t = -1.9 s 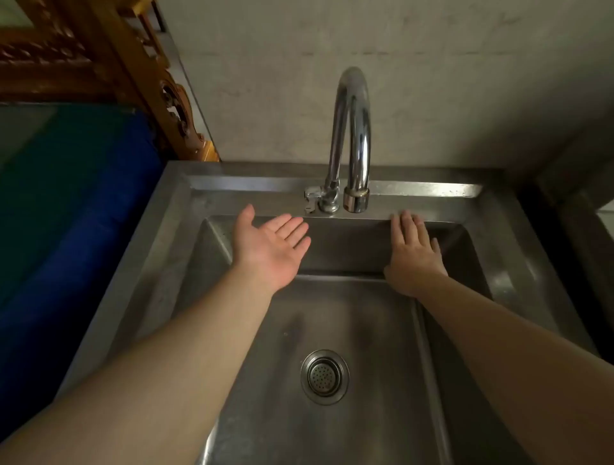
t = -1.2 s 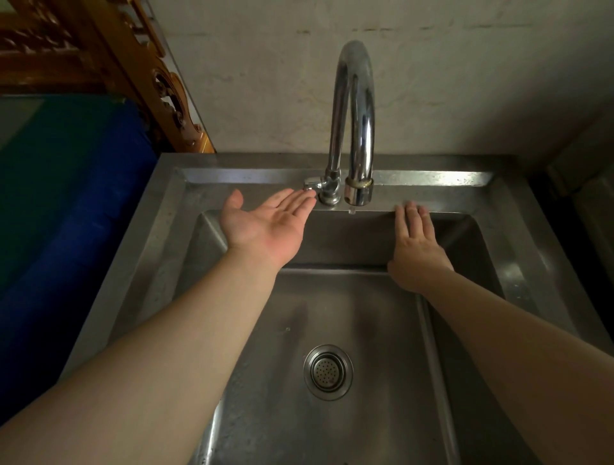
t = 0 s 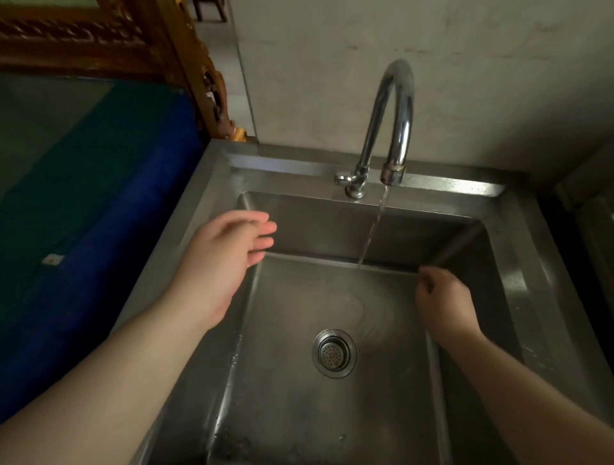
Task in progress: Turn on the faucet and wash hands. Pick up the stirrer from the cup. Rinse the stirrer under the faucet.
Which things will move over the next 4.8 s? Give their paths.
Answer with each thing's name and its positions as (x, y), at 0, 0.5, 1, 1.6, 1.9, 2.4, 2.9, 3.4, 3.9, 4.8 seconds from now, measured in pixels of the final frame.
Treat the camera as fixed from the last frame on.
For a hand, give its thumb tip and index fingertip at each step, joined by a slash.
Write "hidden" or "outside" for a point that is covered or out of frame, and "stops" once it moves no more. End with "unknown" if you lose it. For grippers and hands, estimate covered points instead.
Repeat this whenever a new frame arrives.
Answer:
twisted metal stirrer with fork end: hidden hidden outside outside outside outside outside (182, 322) (468, 275) (390, 258)
left hand: (254, 226)/(269, 217) outside outside outside outside outside outside (48, 334)/(53, 312) (350, 251)/(353, 243) (375, 210)/(380, 210)
right hand: (425, 285)/(420, 273) (114, 314)/(92, 308) outside outside outside outside outside (299, 288)/(274, 301) (523, 285)/(503, 286) (376, 219)/(366, 235)

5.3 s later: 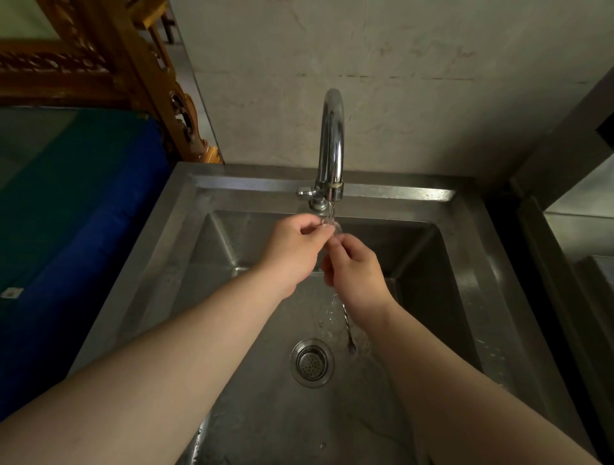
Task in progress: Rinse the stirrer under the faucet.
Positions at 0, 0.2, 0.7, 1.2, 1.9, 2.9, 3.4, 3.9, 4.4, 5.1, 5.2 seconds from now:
twisted metal stirrer with fork end: (342, 292) (340, 288) (335, 256) (333, 234) (335, 263) (337, 283) (332, 302) (329, 330) (342, 366) (350, 371) (349, 371)
left hand: (331, 222)/(335, 229) (340, 224)/(343, 233) (320, 204)/(329, 211) (296, 207)/(301, 206) (329, 288)/(338, 282) (323, 250)/(325, 246) (337, 282)/(329, 275) (233, 299)/(229, 281) (200, 313)/(194, 288) stops
right hand: (330, 241)/(320, 256) (334, 240)/(316, 251) (333, 256)/(322, 267) (360, 252)/(358, 265) (327, 219)/(325, 228) (374, 333)/(369, 321) (330, 308)/(328, 305) (330, 336)/(328, 338) (347, 370)/(344, 370) (353, 372)/(355, 374) (353, 373)/(354, 376)

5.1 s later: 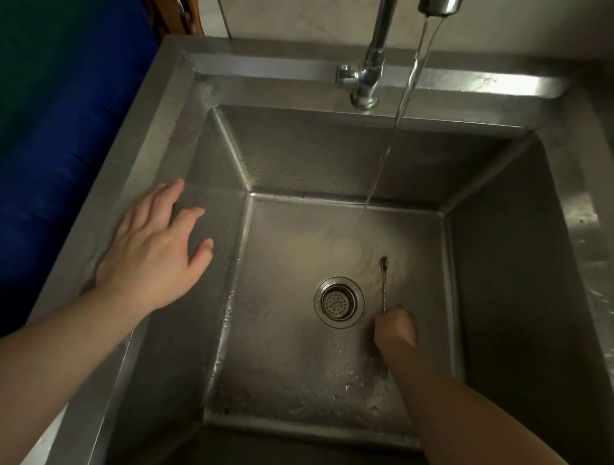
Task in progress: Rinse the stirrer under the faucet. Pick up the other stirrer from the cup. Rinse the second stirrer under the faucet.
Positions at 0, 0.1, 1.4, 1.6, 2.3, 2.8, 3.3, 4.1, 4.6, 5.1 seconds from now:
twisted metal stirrer with fork end: hidden hidden hidden hidden outside outside outside (304, 221) (496, 213) (426, 197)
left hand: (207, 242)/(196, 211) (207, 241)/(196, 212) (64, 228)/(55, 185) outside outside outside outside (121, 238)/(126, 230) (384, 152)/(396, 143) (405, 125)/(420, 122)
right hand: (388, 315)/(388, 317) (387, 316)/(387, 319) (235, 285)/(228, 282) (26, 299)/(14, 292) outside outside outside (426, 199)/(379, 204) (564, 250)/(527, 239) (439, 159)/(429, 153)

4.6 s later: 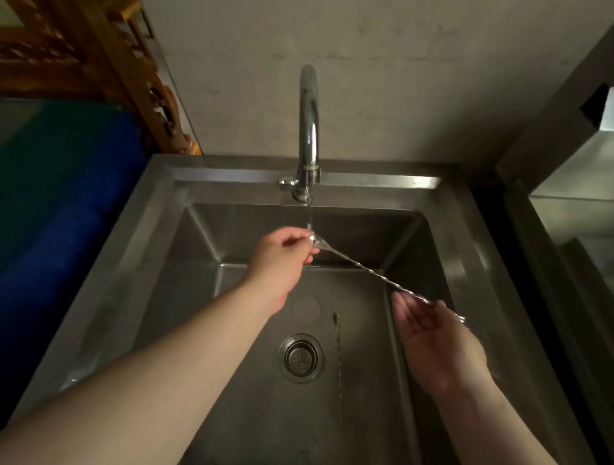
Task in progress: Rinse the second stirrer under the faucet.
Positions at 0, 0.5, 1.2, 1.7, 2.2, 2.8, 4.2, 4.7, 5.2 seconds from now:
twisted metal stirrer with fork end: (384, 278) (337, 270) (322, 287) (310, 273) (312, 261) (305, 244) (323, 251) (354, 270) (328, 298)
left hand: (307, 242)/(313, 236) (315, 227)/(323, 225) (303, 202)/(308, 200) (324, 205)/(331, 215) (317, 209)/(326, 205) (266, 203)/(268, 200) (313, 267)/(310, 274) (304, 235)/(301, 226) (323, 249)/(322, 241)
right hand: (434, 300)/(409, 294) (340, 246)/(334, 241) (314, 237)/(299, 251) (316, 236)/(296, 243) (314, 268)/(299, 273) (342, 275)/(336, 281) (346, 212)/(338, 213) (400, 295)/(393, 287) (323, 302)/(322, 295)

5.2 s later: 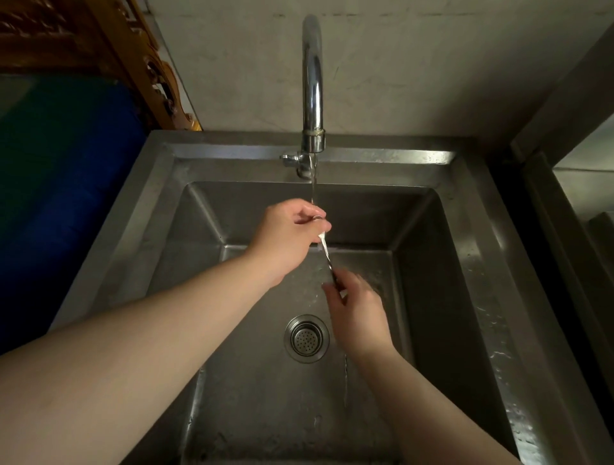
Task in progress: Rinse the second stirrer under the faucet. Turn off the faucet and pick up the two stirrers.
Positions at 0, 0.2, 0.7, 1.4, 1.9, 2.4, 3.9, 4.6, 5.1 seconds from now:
twisted metal stirrer with fork end: (346, 364) (346, 364) (346, 364) (346, 364) (346, 364) (346, 364) (346, 364) (345, 345) (344, 359)
twisted metal stirrer with fork end: (333, 275) (326, 291) (325, 348) (329, 349) (328, 349) (312, 350) (312, 350) (333, 349) (316, 355)
left hand: (328, 225)/(326, 217) (308, 231)/(299, 215) (205, 274)/(200, 248) (202, 273)/(202, 255) (203, 272)/(203, 259) (202, 274)/(203, 263) (211, 280)/(207, 262) (337, 360)/(328, 365) (316, 369)/(312, 372)
right hand: (328, 282)/(327, 275) (327, 290)/(324, 299) (327, 336)/(322, 345) (337, 339)/(336, 338) (333, 338)/(337, 336) (265, 290)/(266, 277) (310, 267)/(312, 252) (344, 362)/(349, 364) (344, 374)/(345, 377)

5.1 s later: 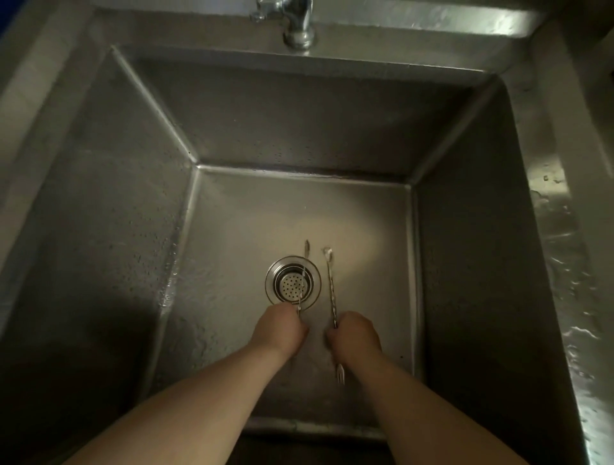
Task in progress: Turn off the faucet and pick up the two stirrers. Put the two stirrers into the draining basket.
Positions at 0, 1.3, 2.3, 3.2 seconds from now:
twisted metal stirrer with fork end: (334, 314) hidden hidden outside

